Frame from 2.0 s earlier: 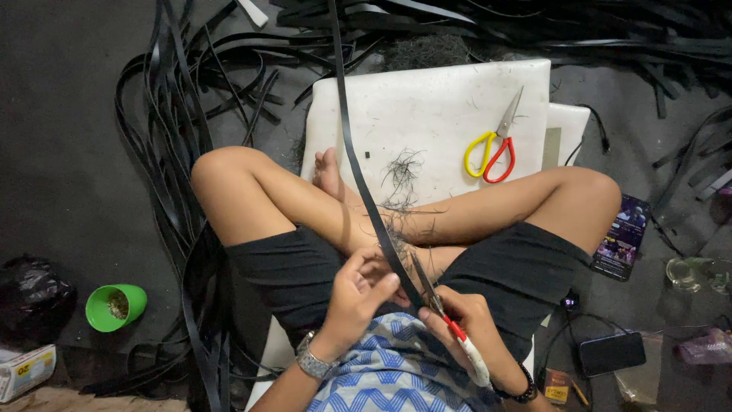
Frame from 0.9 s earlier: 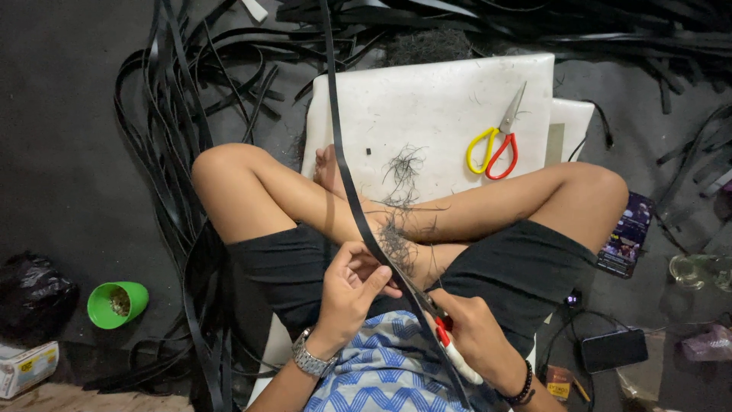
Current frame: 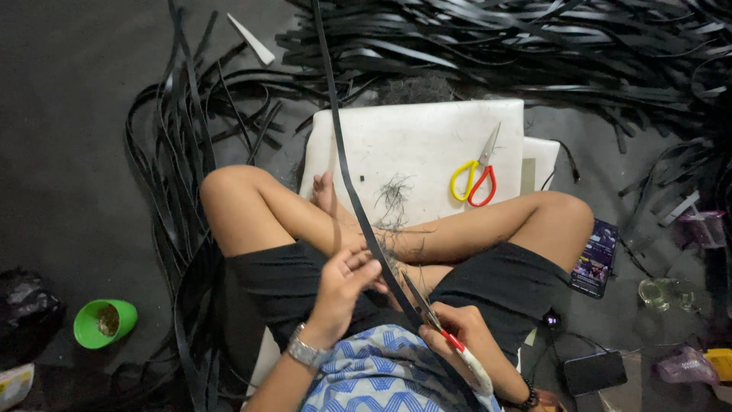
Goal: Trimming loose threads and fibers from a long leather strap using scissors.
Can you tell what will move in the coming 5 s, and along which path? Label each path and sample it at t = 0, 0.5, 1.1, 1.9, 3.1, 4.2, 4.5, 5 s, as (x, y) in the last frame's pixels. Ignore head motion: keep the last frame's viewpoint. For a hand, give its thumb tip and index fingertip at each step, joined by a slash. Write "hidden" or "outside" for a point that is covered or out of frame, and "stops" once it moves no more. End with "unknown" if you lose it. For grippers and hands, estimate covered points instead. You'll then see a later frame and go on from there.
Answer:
long black leather strap: (359, 213) (360, 225) (361, 229) (356, 228) (365, 228) stops
scissors with red and white handles: (450, 339) (440, 348) (435, 341) (478, 343) (437, 350) (430, 358) (431, 352) (431, 351)
left hand: (375, 267)/(378, 247) (386, 287)/(379, 259) (388, 294)/(382, 269) (367, 267)/(368, 250) (390, 303)/(389, 287) (369, 284)/(371, 270) (384, 292)/(381, 284) (385, 298)/(382, 288)
right hand: (423, 334)/(433, 341) (425, 336)/(425, 327) (419, 326)/(427, 323) (453, 336)/(459, 351) (422, 338)/(426, 334) (413, 344)/(417, 344) (414, 336)/(418, 333) (414, 335)/(418, 330)

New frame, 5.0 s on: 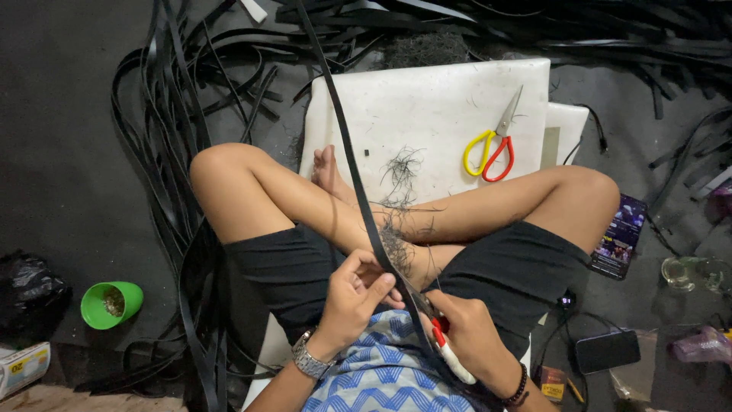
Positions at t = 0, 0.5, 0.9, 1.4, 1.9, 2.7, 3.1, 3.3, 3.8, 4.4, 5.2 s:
long black leather strap: (366, 209) (369, 213) (366, 215) (365, 221) (366, 221) (377, 222) (362, 225) (368, 227) (367, 227) (369, 229) (361, 235)
scissors with red and white handles: (438, 333) (456, 323) (468, 326) (446, 335) (443, 336) (456, 329) (451, 329) (441, 327) (436, 322) (452, 333) (435, 330)
left hand: (391, 281)/(387, 270) (395, 283)/(390, 273) (374, 256)/(378, 248) (389, 271)/(391, 260) (386, 273)/(388, 264) (389, 270)/(395, 255) (381, 263)/(381, 250) (392, 271)/(391, 260) (394, 282)/(391, 272) (374, 258)/(376, 250) (382, 272)/(380, 262)
right hand: (420, 317)/(425, 312) (428, 305)/(434, 322) (435, 311)/(438, 331) (427, 322)/(430, 311) (423, 321)/(427, 318) (426, 318)/(429, 321) (430, 320)/(436, 309) (422, 313)/(429, 305) (419, 309)/(425, 301) (418, 323)/(424, 328) (419, 317)/(423, 310)

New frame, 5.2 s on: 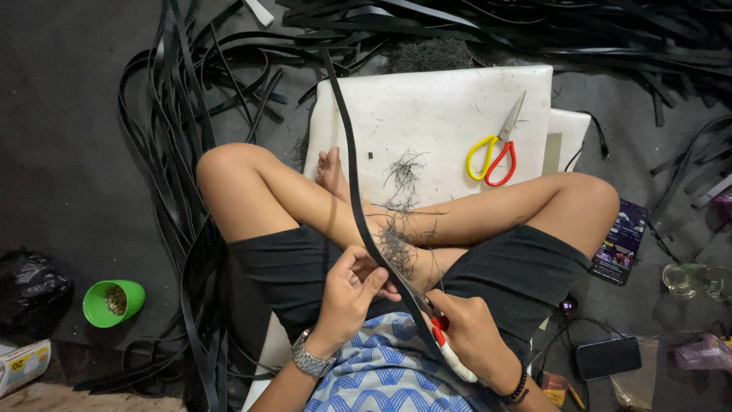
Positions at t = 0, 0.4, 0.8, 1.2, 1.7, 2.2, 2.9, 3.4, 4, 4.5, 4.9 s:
long black leather strap: (365, 235) (370, 235) (383, 235) (375, 237) (376, 238) (379, 240) (379, 246) (383, 248) (385, 251) (384, 257) (383, 260)
scissors with red and white handles: (437, 332) (437, 329) (456, 329) (450, 329) (441, 328) (462, 317) (443, 332) (441, 328) (450, 332) (445, 333) (443, 333)
right hand: (422, 318)/(426, 311) (422, 318)/(425, 309) (423, 317)/(432, 328) (432, 320)/(434, 299) (427, 313)/(426, 302) (433, 298)/(434, 318) (415, 318)/(422, 301) (422, 314)/(429, 304) (423, 324)/(435, 328) (423, 322)/(430, 312) (429, 319)/(429, 310)

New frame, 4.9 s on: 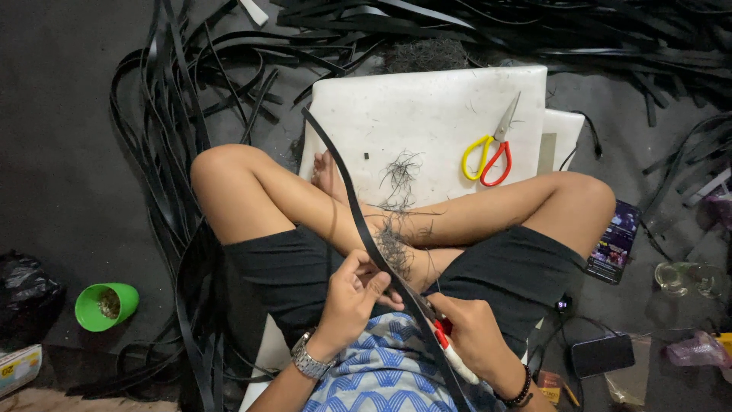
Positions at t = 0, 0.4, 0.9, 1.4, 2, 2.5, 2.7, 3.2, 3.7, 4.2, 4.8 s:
long black leather strap: (381, 263) (384, 263) (390, 257) (384, 265) (386, 262) (390, 260) (388, 266) (390, 270) (394, 278) (397, 281) (383, 260)
scissors with red and white handles: (440, 335) (444, 326) (457, 336) (445, 337) (438, 331) (451, 323) (450, 334) (438, 332) (435, 329) (446, 334) (437, 327)
left hand: (388, 277)/(385, 271) (391, 279)/(389, 272) (390, 271)/(391, 258) (374, 257)/(374, 247) (389, 271)/(387, 258) (397, 279)/(396, 265) (375, 255)/(379, 247) (383, 267)/(382, 257) (392, 279)/(391, 267) (389, 279)/(392, 263) (385, 268)/(385, 259)
right hand: (426, 322)/(427, 313) (424, 312)/(427, 304) (425, 326)/(428, 330) (425, 333)/(428, 320) (424, 318)/(420, 304) (419, 310)/(423, 318) (415, 319)/(428, 335) (419, 319)/(425, 303) (419, 315)/(425, 303) (417, 321)/(420, 321) (417, 312)/(423, 299)

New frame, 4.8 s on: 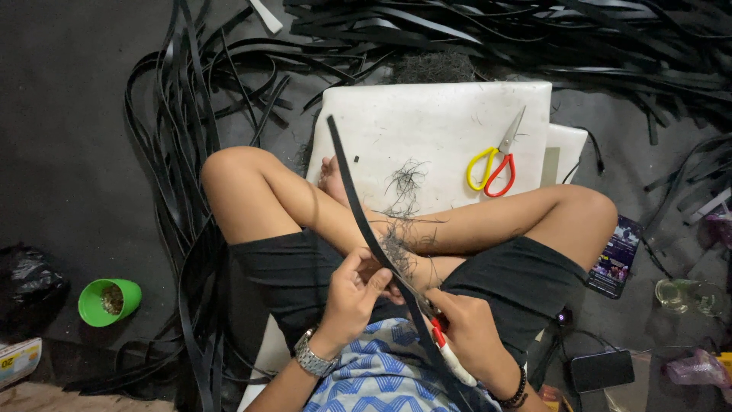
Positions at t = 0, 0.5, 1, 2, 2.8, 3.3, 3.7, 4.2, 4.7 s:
long black leather strap: (387, 265) (394, 277) (406, 288) (391, 277) (400, 293) (404, 285) stops
scissors with red and white handles: (438, 334) (437, 333) (454, 331) (437, 337) (447, 344) (439, 332) (436, 331) (455, 319) (457, 318)
left hand: (388, 273)/(389, 265) (396, 285)/(395, 277) (396, 283)/(397, 271) (387, 277)/(388, 272) (375, 261)/(375, 250) (391, 271)/(390, 265) (390, 275)/(391, 266) (399, 283)/(398, 277) (374, 250)/(375, 243)
right hand: (418, 318)/(425, 306) (419, 320)/(427, 307) (421, 316)/(433, 328) (418, 318)/(429, 317) (414, 329)/(424, 333) (422, 316)/(429, 303) (424, 318)/(427, 305) (428, 296)/(427, 312) (435, 305)/(437, 306)

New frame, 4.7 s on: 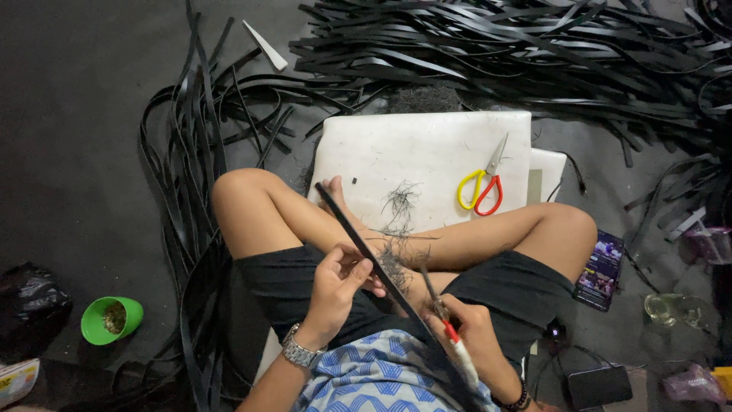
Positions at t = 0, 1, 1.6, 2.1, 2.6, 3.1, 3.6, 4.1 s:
long black leather strap: (399, 300) (411, 318) (406, 319) (412, 326) (410, 324) (410, 330) (414, 330) (418, 324)
scissors with red and white handles: (450, 330) (434, 335) (453, 333) (435, 339) (433, 341) (428, 336) (446, 333) (446, 330)
left hand: (368, 264)/(368, 258) (395, 294)/(396, 287) (365, 263)/(367, 256) (382, 278)/(385, 269) (378, 280)/(382, 272) (383, 287)/(386, 282) (387, 290)/(389, 285) (369, 269)/(373, 270)
right hand: (428, 318)/(430, 319) (420, 322)/(423, 313) (421, 318)/(419, 334) (419, 325)/(422, 310) (420, 326)/(426, 322) (415, 323)/(420, 311) (419, 315)/(421, 322) (426, 318)/(426, 313)

